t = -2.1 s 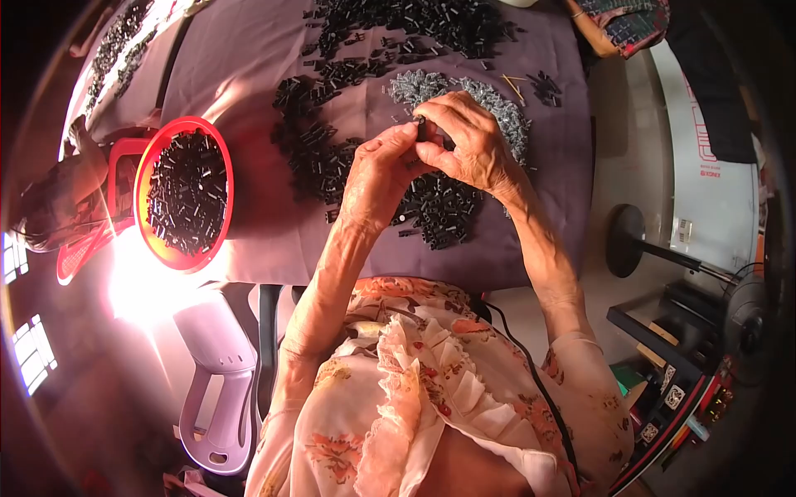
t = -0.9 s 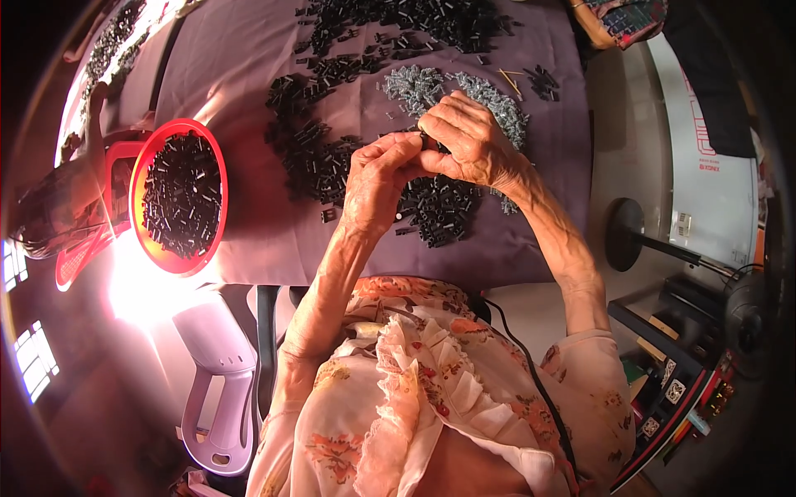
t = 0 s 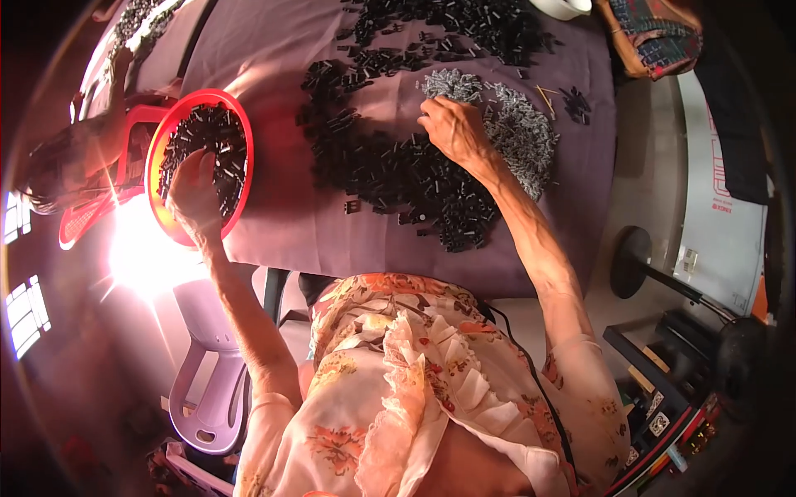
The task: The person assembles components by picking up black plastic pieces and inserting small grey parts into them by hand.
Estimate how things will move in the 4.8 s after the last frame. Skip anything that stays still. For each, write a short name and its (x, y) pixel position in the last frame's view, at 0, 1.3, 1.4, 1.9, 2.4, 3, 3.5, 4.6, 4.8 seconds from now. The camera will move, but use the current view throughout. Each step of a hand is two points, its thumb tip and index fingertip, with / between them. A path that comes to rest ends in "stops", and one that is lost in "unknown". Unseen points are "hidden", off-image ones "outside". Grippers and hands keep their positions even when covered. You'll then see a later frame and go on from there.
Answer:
black plastic piece: hidden hidden hidden hidden hidden (396, 93) (426, 123) (401, 164) (341, 149)
left hand: (209, 154)/(198, 148) (390, 147)/(389, 146) (390, 128)/(389, 126) (352, 110)/(351, 105) (383, 90)/(387, 78) (396, 100)/(395, 88) (419, 129)/(421, 115) (390, 167)/(397, 165) (332, 150)/(343, 147)
right hand: (424, 118)/(433, 116) (428, 167)/(428, 164) (417, 164)/(416, 160) (431, 157)/(434, 154) (440, 157)/(441, 155) (442, 119)/(442, 119) (436, 117)/(439, 111) (426, 145)/(425, 134) (412, 129)/(412, 119)

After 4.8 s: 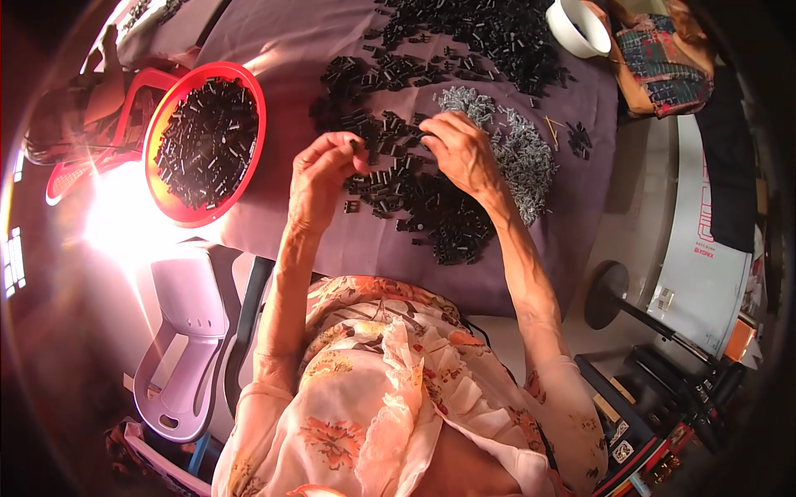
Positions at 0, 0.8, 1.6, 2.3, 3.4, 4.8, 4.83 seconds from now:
black plastic piece: (354, 145) (346, 133) (358, 117) (388, 106) (445, 121) (459, 111) (459, 110)
black plastic piece: hidden hidden hidden (412, 100) (453, 117) (461, 103) (463, 102)
left hand: (346, 145)/(357, 144) (340, 132)/(354, 131) (350, 117)/(363, 115) (381, 106)/(392, 105) (444, 125)/(446, 117) (450, 106)/(458, 110) (451, 106)/(459, 111)
right hand: (424, 138)/(426, 129) (402, 133)/(391, 133) (388, 127)/(391, 127) (415, 93)/(410, 98) (456, 100)/(448, 90) (461, 123)/(471, 93) (461, 122)/(472, 95)

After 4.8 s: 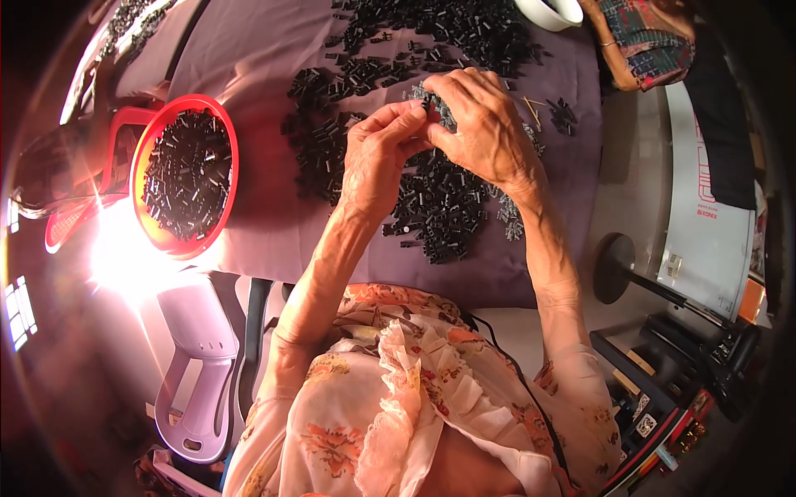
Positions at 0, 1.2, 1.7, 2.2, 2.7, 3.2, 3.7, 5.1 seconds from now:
black plastic piece: (425, 107) (432, 138) hidden hidden hidden hidden hidden hidden
black plastic piece: hidden hidden hidden hidden hidden (377, 117) (396, 137) (367, 138)
left hand: (416, 105)/(426, 108) (417, 128)/(434, 133) (256, 128)/(255, 124) (202, 151)/(195, 146) (361, 131)/(359, 122) (377, 124)/(377, 117) (394, 143)/(394, 134) (369, 143)/(369, 133)
right hand: (430, 119)/(435, 90) (434, 143)/(445, 138) (397, 128)/(395, 123) (403, 109)/(405, 107) (408, 96)/(414, 97) (404, 115)/(408, 111) (406, 137)/(410, 131) (365, 86)/(369, 84)

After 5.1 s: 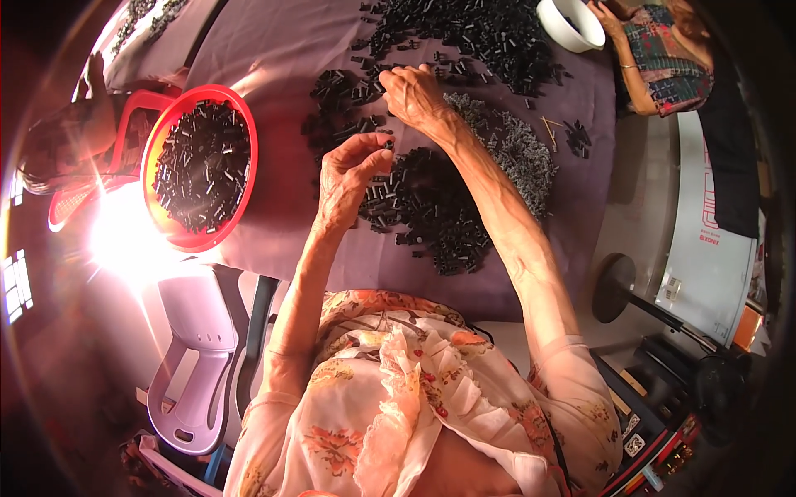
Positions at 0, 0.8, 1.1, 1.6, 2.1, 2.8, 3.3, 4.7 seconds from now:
black plastic piece: (389, 145) (424, 128) (448, 125) (462, 135) (466, 140) (469, 143) (466, 145) (462, 141)
black plastic piece: hidden (432, 123) (463, 111) (470, 121) (472, 130) (473, 135) hidden hidden
left hand: (391, 151)/(391, 141) (420, 132)/(428, 123) (443, 127)/(456, 123) (457, 133)/(469, 135) (465, 141)/(473, 137) (467, 147)/(474, 141) (464, 147)/(471, 143) (451, 138)/(467, 147)
right hand: (388, 91)/(392, 91) (437, 121)/(432, 113) (470, 113)/(463, 107) (474, 120)/(467, 111) (476, 130)/(474, 123) (479, 135)/(477, 125) (475, 136)/(481, 135) (464, 153)/(477, 145)

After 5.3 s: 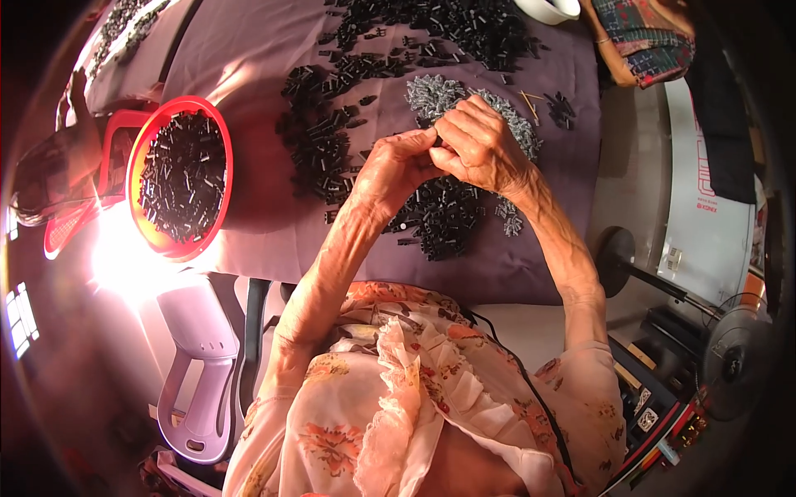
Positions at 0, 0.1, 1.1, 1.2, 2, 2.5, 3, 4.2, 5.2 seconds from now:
black plastic piece: hidden hidden hidden hidden (391, 143) (356, 129) (367, 125) (406, 128) (376, 151)
left hand: (425, 131)/(438, 138) (425, 132)/(440, 139) (307, 143)/(306, 131) (359, 152)/(358, 142) (385, 142)/(389, 138) (355, 135)/(358, 130) (369, 135)/(369, 122) (407, 135)/(409, 124) (375, 159)/(379, 154)
right hand: (441, 145)/(452, 140) (439, 146)/(450, 138) (424, 118)/(426, 114) (423, 122)/(425, 119) (423, 147)/(424, 133) (434, 120)/(431, 116) (412, 119)/(415, 117) (414, 113)/(407, 112) (397, 94)/(392, 89)

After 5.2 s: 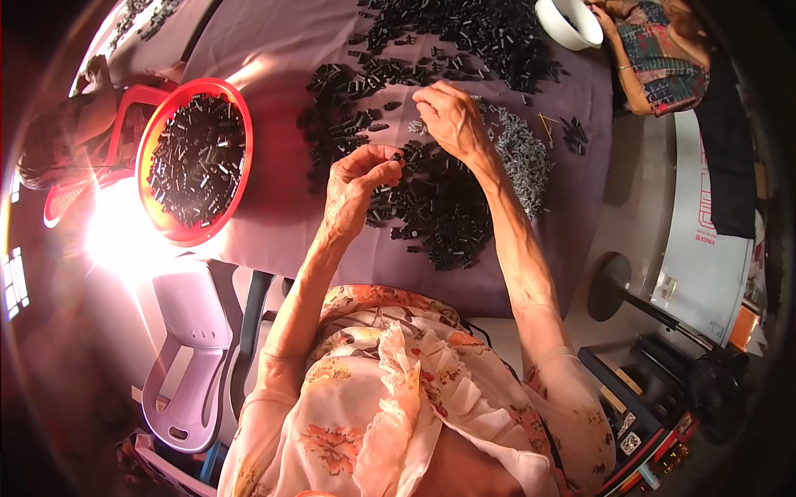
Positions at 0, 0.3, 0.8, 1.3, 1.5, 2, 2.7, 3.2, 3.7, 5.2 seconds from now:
black plastic piece: (398, 158) (402, 156) (409, 157) (401, 139) (389, 111) (432, 103) (454, 119) (457, 124) (459, 135) (456, 134)
black plastic piece: hidden hidden hidden hidden hidden (441, 104) (463, 108) (465, 116) (465, 126) hidden
left hand: (396, 165)/(401, 160) (401, 162)/(404, 158) (409, 163)/(411, 160) (401, 146)/(404, 141) (391, 119)/(394, 114) (430, 109)/(435, 101) (453, 127)/(457, 116) (457, 134)/(459, 124) (457, 143)/(461, 132) (444, 132)/(460, 140)
right hand: (422, 104)/(419, 98) (404, 92)/(394, 86) (421, 84)/(413, 80) (411, 80)/(409, 80) (415, 89)/(415, 85) (453, 106)/(450, 93) (468, 111)/(466, 98) (466, 120)/(468, 110) (470, 130)/(478, 122) (456, 152)/(462, 121)

